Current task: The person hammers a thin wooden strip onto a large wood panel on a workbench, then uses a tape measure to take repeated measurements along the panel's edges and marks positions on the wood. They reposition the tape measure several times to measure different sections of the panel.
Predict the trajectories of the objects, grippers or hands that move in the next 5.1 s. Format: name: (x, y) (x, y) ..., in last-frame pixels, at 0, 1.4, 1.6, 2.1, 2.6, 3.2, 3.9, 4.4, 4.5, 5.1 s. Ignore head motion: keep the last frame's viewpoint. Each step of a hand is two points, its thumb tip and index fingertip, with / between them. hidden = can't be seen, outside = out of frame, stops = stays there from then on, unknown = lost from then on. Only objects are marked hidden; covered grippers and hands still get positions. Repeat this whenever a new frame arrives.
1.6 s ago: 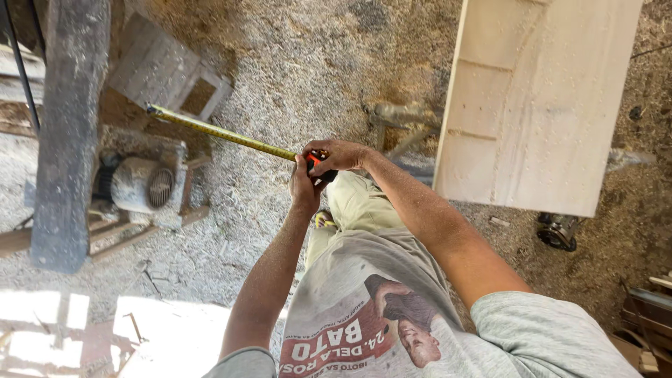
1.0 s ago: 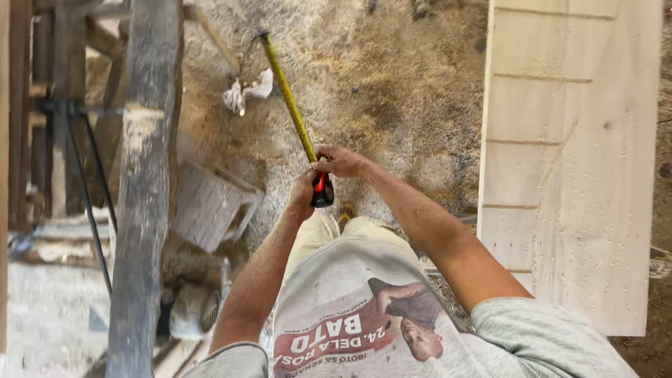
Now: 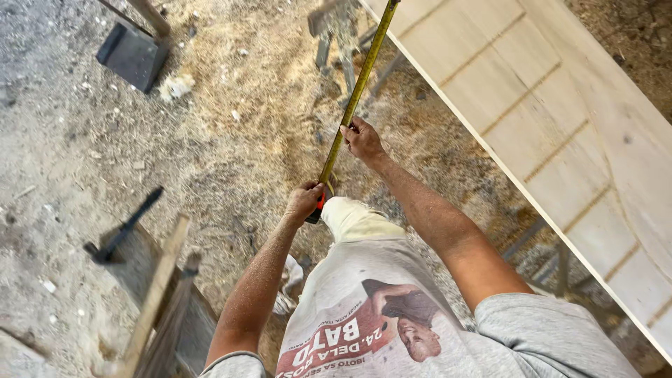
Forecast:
black and orange tape measure with yellow blade: (317, 207) outside outside outside outside outside outside outside outside outside
left hand: (323, 182)/(323, 187) outside outside outside outside outside outside outside outside outside
right hand: (341, 124)/(342, 130) outside outside outside outside outside outside outside outside outside

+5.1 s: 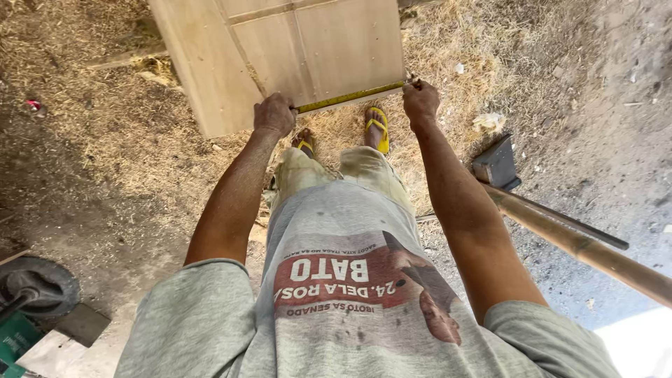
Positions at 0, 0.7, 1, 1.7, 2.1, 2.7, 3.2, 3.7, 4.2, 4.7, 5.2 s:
black and orange tape measure with yellow blade: (293, 111) (265, 124) (290, 119) (294, 109) (267, 117) (255, 121) (255, 120) (255, 119) (275, 115) stops
short yellow-orange pencil: (413, 81) (379, 95) (360, 118) (371, 117) (361, 105) (343, 106) (337, 93) (329, 97) (328, 100) (324, 106) (323, 108)
left hand: (298, 108)/(293, 109) (273, 121)/(271, 121) (298, 115)/(295, 115) (299, 105)/(292, 105) (277, 115)/(266, 114) (265, 116)/(251, 113) (264, 118)/(248, 113) (265, 116)/(250, 112) (287, 112)/(268, 107) (276, 113)/(268, 110) (275, 116)/(267, 111)
right hand: (404, 85)/(404, 88) (366, 94)/(368, 96) (349, 124)/(353, 125) (359, 123)/(363, 123) (350, 110)/(352, 109) (333, 108)/(333, 107) (323, 92)/(326, 96) (319, 99)/(322, 94) (318, 102)/(318, 96) (314, 108)/(316, 101) (314, 110)/(315, 104)

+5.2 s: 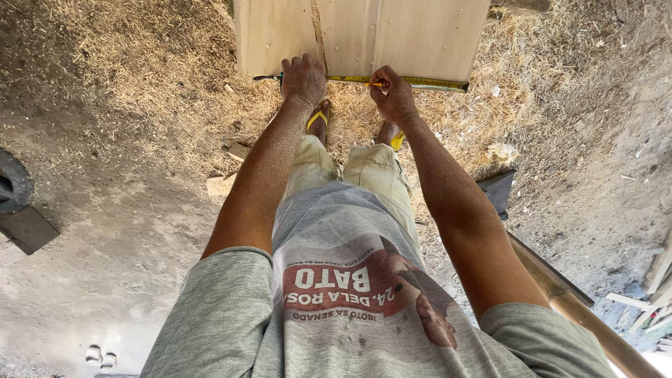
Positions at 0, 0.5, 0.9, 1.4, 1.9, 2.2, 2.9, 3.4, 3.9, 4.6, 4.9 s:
black and orange tape measure with yellow blade: (321, 78) (318, 78) (312, 79) (349, 112) (343, 103) (343, 100) (372, 111) (382, 118) (385, 122) (381, 121) (389, 117)
short yellow-orange pencil: (377, 85) (379, 82) (370, 90) (366, 95) (378, 100) (381, 102) (381, 83) (358, 84) (351, 89) (340, 86) (357, 81)
left hand: (323, 76)/(314, 68) (321, 76)/(310, 65) (327, 66)/(326, 70) (313, 89)/(316, 94) (308, 89)/(308, 90) (341, 95)/(310, 89) (342, 100)/(349, 99) (352, 100)/(357, 97) (352, 106)/(354, 100) (362, 98)/(365, 96) (359, 102)/(361, 103)
right hand: (366, 84)/(371, 78) (366, 81)/(371, 78) (369, 70)/(366, 80) (359, 66)/(356, 81) (373, 72)/(369, 87) (376, 75)/(372, 88) (376, 60)/(370, 80) (346, 77)/(352, 82) (340, 82)/(344, 85) (328, 86)/(331, 86) (346, 80)/(348, 80)

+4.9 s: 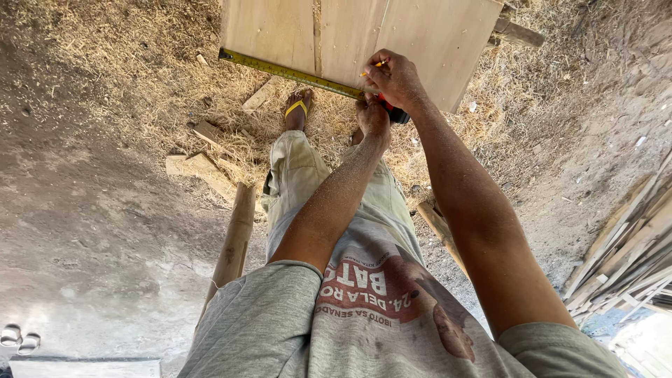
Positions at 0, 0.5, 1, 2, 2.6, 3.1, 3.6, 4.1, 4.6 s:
black and orange tape measure with yellow blade: (393, 110) (388, 115) (386, 116) (398, 86) (518, 91) (597, 31) outside outside outside
short yellow-orange pencil: (374, 67) (376, 77) (369, 82) (427, 52) hidden hidden hidden hidden hidden
left hand: (366, 89)/(365, 92) (360, 85)/(365, 79) (360, 83)/(366, 79) (378, 47)/(386, 53) (534, 47)/(535, 68) outside/(620, 1) outside outside outside
right hand: (363, 64)/(364, 65) (361, 80)/(364, 77) (356, 82)/(359, 79) (423, 42)/(414, 54) (546, 55)/(536, 59) outside outside outside outside

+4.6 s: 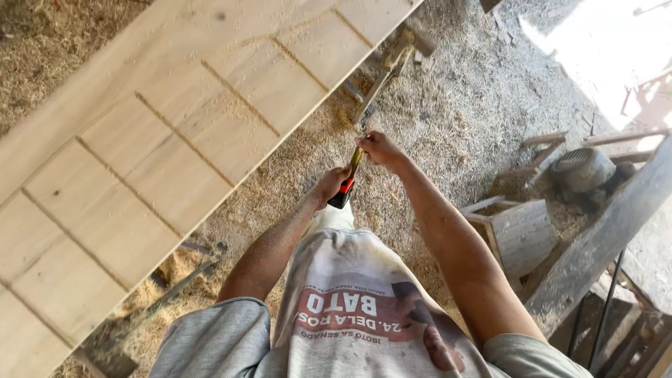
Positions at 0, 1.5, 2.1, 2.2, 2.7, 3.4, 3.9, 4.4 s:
black and orange tape measure with yellow blade: (341, 192) outside outside outside outside outside outside outside
left hand: (349, 160)/(353, 177) outside outside outside outside outside outside outside
right hand: (354, 139)/(360, 147) outside outside outside outside outside outside outside

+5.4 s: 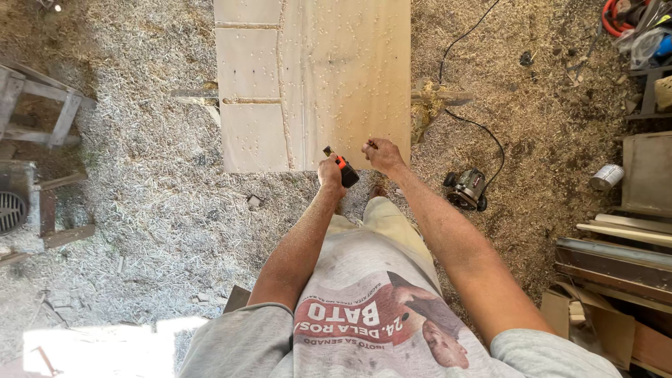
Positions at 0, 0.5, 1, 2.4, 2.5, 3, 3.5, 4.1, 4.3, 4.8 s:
black and orange tape measure with yellow blade: (345, 172) (363, 179) (328, 191) (336, 180) (334, 181) (307, 185) (161, 191) (68, 74) outside outside
short yellow-orange pencil: (371, 145) (379, 149) (318, 163) (325, 166) (322, 170) (295, 150) (140, 138) outside outside outside
left hand: (334, 148)/(339, 155) (364, 165)/(369, 162) (319, 176)/(320, 172) (308, 174)/(313, 173) (306, 174)/(315, 169) (277, 174)/(285, 172) (155, 165)/(165, 167) (70, 40)/(76, 56) outside outside
right hand: (360, 144)/(362, 149) (365, 155)/(370, 158) (311, 170)/(314, 170) (325, 166)/(320, 164) (321, 172)/(312, 169) (287, 155)/(285, 153) (118, 150)/(137, 153) outside outside outside

